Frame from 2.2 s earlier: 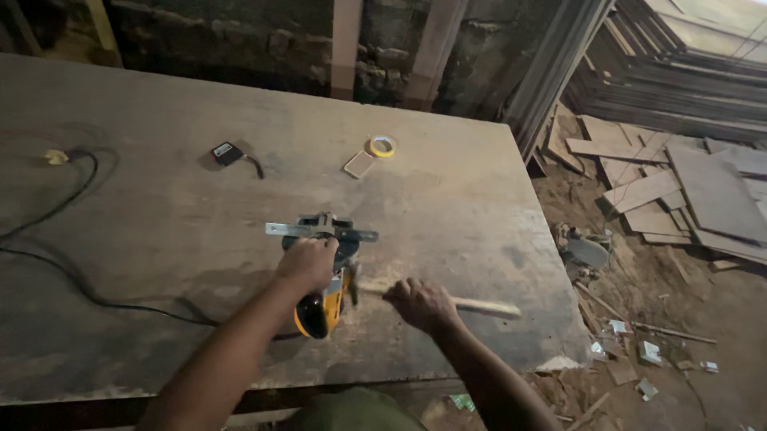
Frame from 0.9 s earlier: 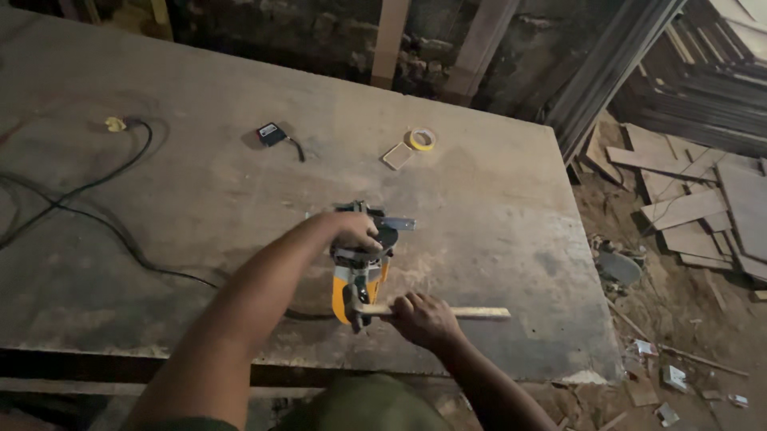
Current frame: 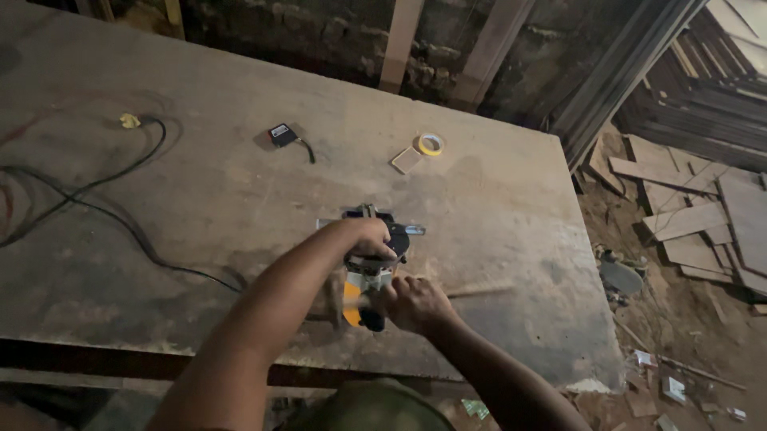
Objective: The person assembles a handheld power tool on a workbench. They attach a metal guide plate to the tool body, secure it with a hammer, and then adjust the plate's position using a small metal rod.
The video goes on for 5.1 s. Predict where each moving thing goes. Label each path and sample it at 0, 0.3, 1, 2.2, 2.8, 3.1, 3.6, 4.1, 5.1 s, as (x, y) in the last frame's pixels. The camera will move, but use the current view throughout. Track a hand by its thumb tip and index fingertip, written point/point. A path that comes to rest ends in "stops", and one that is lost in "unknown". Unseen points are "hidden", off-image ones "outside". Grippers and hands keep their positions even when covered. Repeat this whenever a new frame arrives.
yellow and black power router with metal guide plate: (369, 266) (369, 265) (371, 272) (370, 293) (373, 289) (370, 298) (367, 298) (361, 301) (342, 306)
hammer with wooden handle: (415, 298) (428, 298) (417, 316) (464, 310) stops
left hand: (390, 260)/(380, 251) (391, 263)/(382, 254) (392, 261)/(380, 253) (363, 342)/(370, 327) (364, 345)/(366, 300) (339, 312)/(348, 255) (343, 317)/(367, 253) (334, 316)/(385, 242) (321, 310)/(290, 262)
right hand: (378, 302)/(385, 288) (388, 292)/(383, 285) (381, 326)/(393, 312) (409, 316)/(413, 293) (396, 320)/(409, 290) (396, 323)/(410, 285) (379, 334)/(397, 279) (371, 336)/(403, 254) (393, 310)/(407, 286)

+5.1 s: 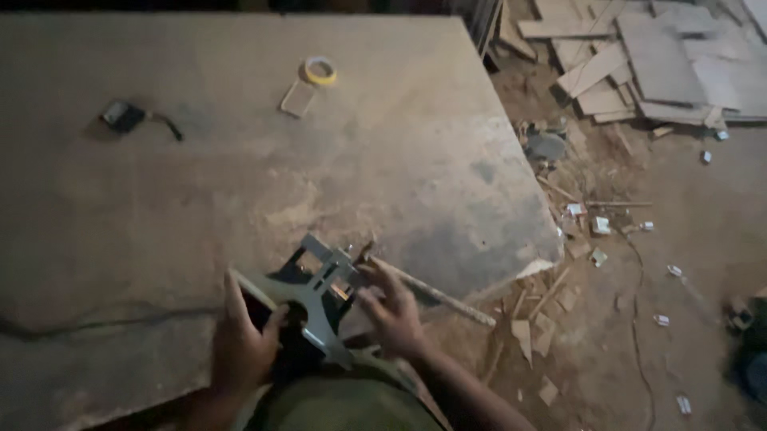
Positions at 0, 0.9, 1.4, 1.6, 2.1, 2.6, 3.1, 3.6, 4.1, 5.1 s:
yellow and black power router with metal guide plate: (304, 305) (308, 323) (307, 321) (307, 324) (305, 325) (314, 334) (310, 332) (294, 336) (302, 328) (317, 334)
left hand: (284, 314)/(228, 277) (268, 331)/(232, 274) (269, 329)/(228, 277) (274, 332)/(235, 276) (271, 331)/(233, 275) (284, 334)/(261, 279) (283, 327)/(256, 278) (362, 317)/(341, 284) (358, 316)/(347, 289) (363, 313)/(344, 302)
right hand: (360, 293)/(367, 257) (374, 258)/(368, 285) (364, 266)/(375, 291) (363, 276)/(362, 282) (374, 286)/(362, 292) (378, 298)/(381, 297) (382, 294)/(378, 283) (376, 293)/(366, 284) (374, 295)/(369, 284) (370, 288)/(366, 287)

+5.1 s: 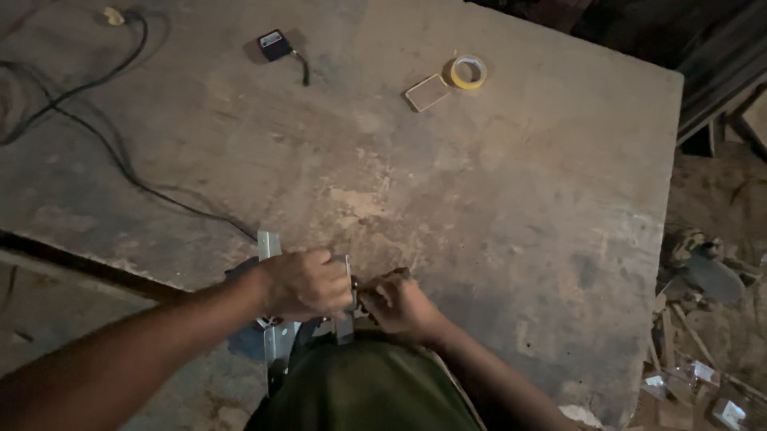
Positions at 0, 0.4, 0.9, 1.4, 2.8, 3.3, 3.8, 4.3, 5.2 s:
yellow and black power router with metal guide plate: (285, 309) (287, 310) (305, 322) (313, 304) (287, 284) (292, 293) (277, 292) (258, 292) (261, 286)
left hand: (340, 317)/(328, 295) (339, 310)/(334, 297) (361, 323)/(350, 303) (378, 304)/(391, 286) (345, 282)/(334, 269) (259, 264)/(237, 246) (253, 266)/(242, 238) (245, 274)/(248, 246) (238, 271)/(237, 239)
right hand: (365, 297)/(365, 292) (373, 301)/(366, 286) (392, 273)/(393, 270) (376, 263)/(378, 260) (382, 300)/(380, 283) (362, 289)/(361, 265) (339, 295)/(337, 275) (297, 287)/(320, 283) (241, 329)/(262, 329)

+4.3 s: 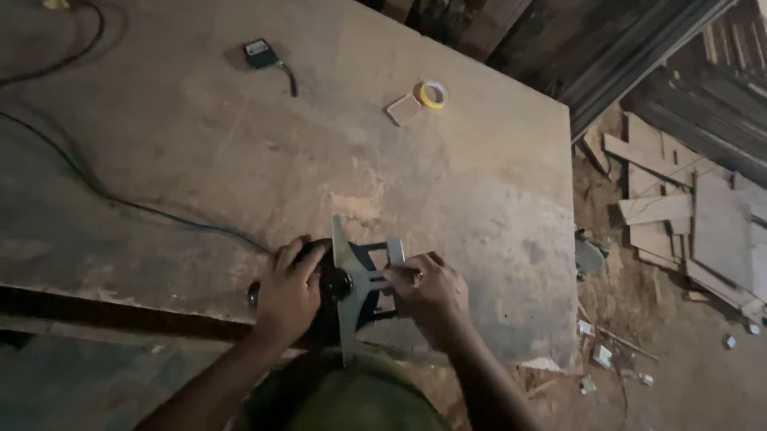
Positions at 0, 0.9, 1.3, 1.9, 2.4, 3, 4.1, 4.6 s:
yellow and black power router with metal guide plate: (340, 287) (347, 280) (347, 276) (348, 273) (343, 274) (345, 274) (361, 296) (356, 298)
left hand: (314, 274)/(319, 246) (318, 270)/(323, 238) (318, 271)/(320, 234) (315, 267)/(320, 237) (316, 269)/(322, 235) (316, 268)/(320, 239) (321, 285)/(320, 254) (319, 290)/(316, 261)
right hand: (392, 275)/(403, 271) (333, 323)/(350, 320) (341, 319)/(348, 315) (331, 330)/(350, 318) (418, 282)/(422, 278) (425, 278)/(429, 265) (431, 281)/(426, 280) (428, 288)/(421, 282)

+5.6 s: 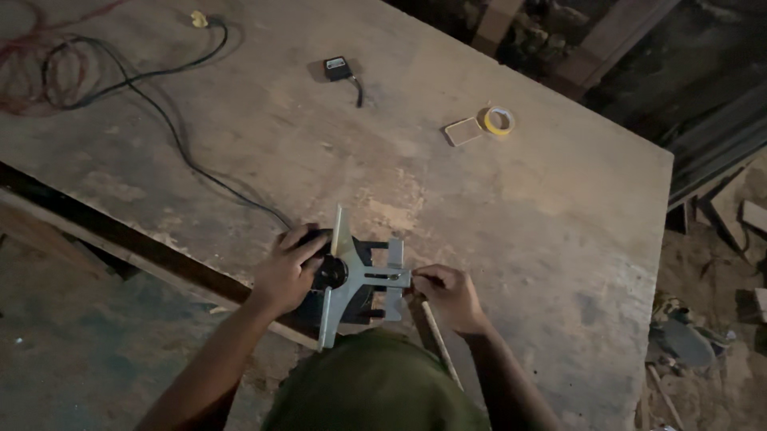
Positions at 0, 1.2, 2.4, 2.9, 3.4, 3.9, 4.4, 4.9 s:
left hand: (318, 261)/(326, 236) (318, 259)/(306, 215) (312, 258)/(304, 219) stops

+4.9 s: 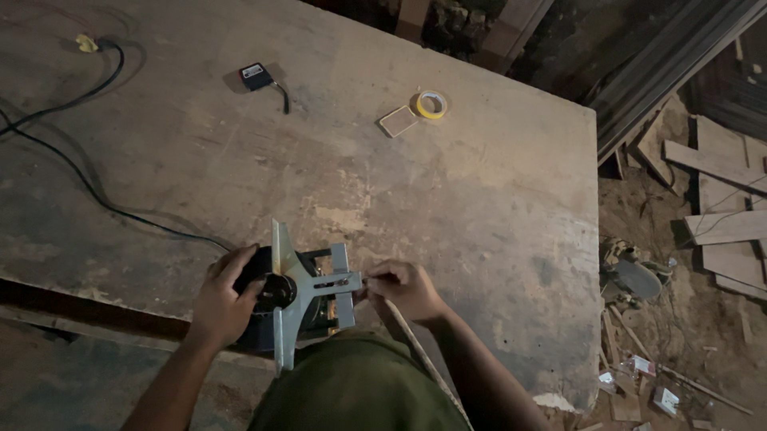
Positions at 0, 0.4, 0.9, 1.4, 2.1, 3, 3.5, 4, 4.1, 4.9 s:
yellow and black power router with metal guide plate: (294, 291) (296, 292) (295, 295) (295, 293) (299, 293) (305, 292) (304, 289) (311, 291) (309, 292) (305, 294)
left hand: (262, 280)/(254, 244) (263, 282)/(254, 246) (262, 283)/(252, 247) (262, 283)/(253, 246) (265, 283)/(264, 250) (269, 286)/(279, 256) (265, 284)/(276, 250) (274, 287)/(286, 254) (275, 286)/(286, 255) (269, 287)/(278, 261)
right hand: (372, 282)/(369, 278) (373, 283)/(367, 281) (366, 288)/(368, 282) (374, 292)/(366, 266) (375, 287)/(374, 284) (367, 295)/(358, 267) (377, 271)/(377, 284) (390, 274)/(386, 280) (386, 284)/(382, 282) (381, 286)/(378, 279)

